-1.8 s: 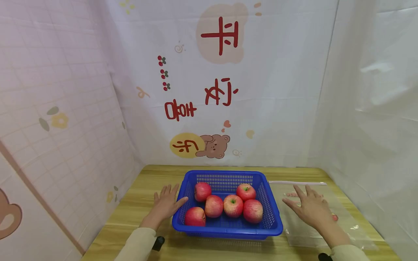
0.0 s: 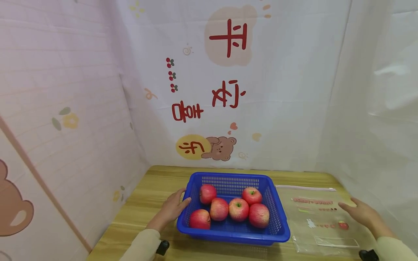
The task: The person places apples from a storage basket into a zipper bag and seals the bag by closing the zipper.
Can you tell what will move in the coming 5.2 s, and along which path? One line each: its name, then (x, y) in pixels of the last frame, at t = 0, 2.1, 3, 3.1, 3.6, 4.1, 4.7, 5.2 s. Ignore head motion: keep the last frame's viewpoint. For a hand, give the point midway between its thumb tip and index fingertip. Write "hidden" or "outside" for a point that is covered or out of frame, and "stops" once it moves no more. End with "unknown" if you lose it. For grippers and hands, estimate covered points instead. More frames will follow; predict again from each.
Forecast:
clear plastic zipper bag: (320, 217) (323, 204) (319, 178) (319, 177) (324, 172) (318, 172) (311, 177) (302, 179)
left hand: (188, 195) (187, 195) (187, 195) (187, 195) (187, 195) (188, 194) (206, 181) (236, 171)

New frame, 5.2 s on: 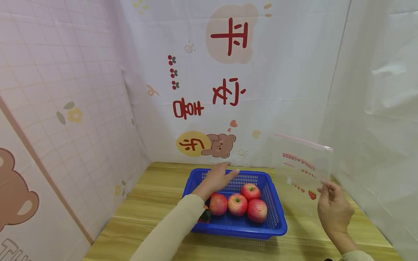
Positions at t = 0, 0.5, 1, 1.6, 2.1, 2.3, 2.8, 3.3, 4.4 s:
clear plastic zipper bag: (299, 174) (289, 174) (279, 178) (267, 184) (264, 187) (263, 189) (262, 192) (264, 196) (266, 196)
left hand: (235, 167) (256, 162) (260, 159) (249, 162) (249, 173) (249, 174) (251, 176) (255, 176) (260, 176)
right hand: (329, 184) (318, 186) (302, 192) (295, 198) (288, 204) (284, 210) (279, 188) (262, 174) (258, 173)

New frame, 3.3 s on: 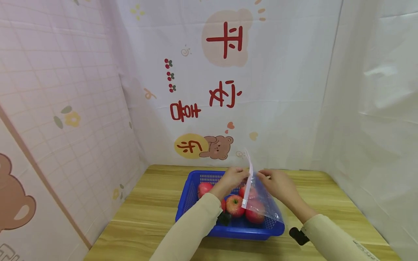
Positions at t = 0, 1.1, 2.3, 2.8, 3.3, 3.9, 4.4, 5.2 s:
clear plastic zipper bag: (261, 196) (263, 197) (267, 204) (264, 195) (270, 185) (269, 192) (276, 194) (270, 193)
left hand: (252, 177) (257, 176) (256, 181) (252, 180) (244, 181) (259, 186) (253, 187) (254, 187)
right hand: (259, 175) (254, 173) (256, 177) (274, 181) (296, 171) (280, 196) (301, 187) (284, 185)

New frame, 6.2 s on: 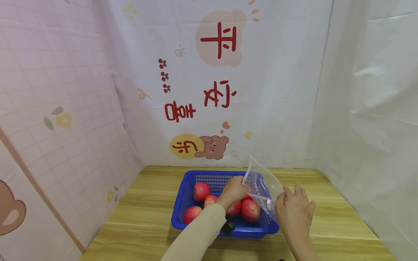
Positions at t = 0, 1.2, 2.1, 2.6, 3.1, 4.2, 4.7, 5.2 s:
left hand: (249, 188) (255, 194) (250, 198) (251, 194) (239, 189) (204, 187) (204, 195) (208, 197)
right hand: (285, 191) (283, 189) (274, 192) (276, 191) (280, 190) (291, 192) stops

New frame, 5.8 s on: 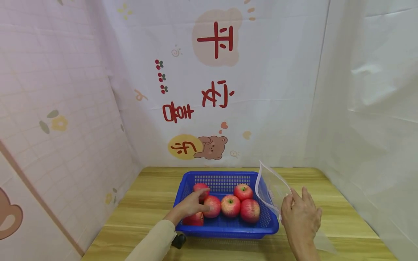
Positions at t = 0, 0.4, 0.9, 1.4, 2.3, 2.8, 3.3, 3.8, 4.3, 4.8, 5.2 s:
red apple: (212, 207) (212, 207) (212, 207) (211, 208) (212, 209) (212, 204) (210, 196) (209, 189) (211, 184) (217, 178) (224, 173)
left hand: (211, 200) (212, 200) (212, 202) (211, 206) (214, 210) (214, 203) (213, 193) (212, 185) (214, 179) (218, 172) (225, 169)

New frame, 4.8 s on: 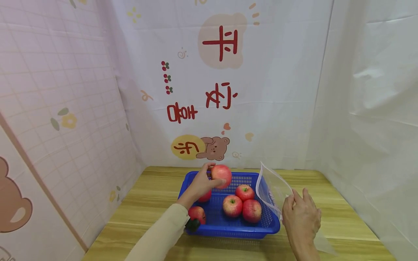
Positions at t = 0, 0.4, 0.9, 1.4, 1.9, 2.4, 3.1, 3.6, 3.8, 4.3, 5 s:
red apple: (221, 176) (228, 172) (240, 169) (255, 172) (264, 179) (269, 183) (271, 191) (265, 194) (265, 193) (271, 194) (284, 204)
left hand: (221, 172) (228, 168) (240, 165) (256, 168) (266, 175) (273, 182) (273, 182) (269, 191) (270, 190) (270, 186) (266, 179)

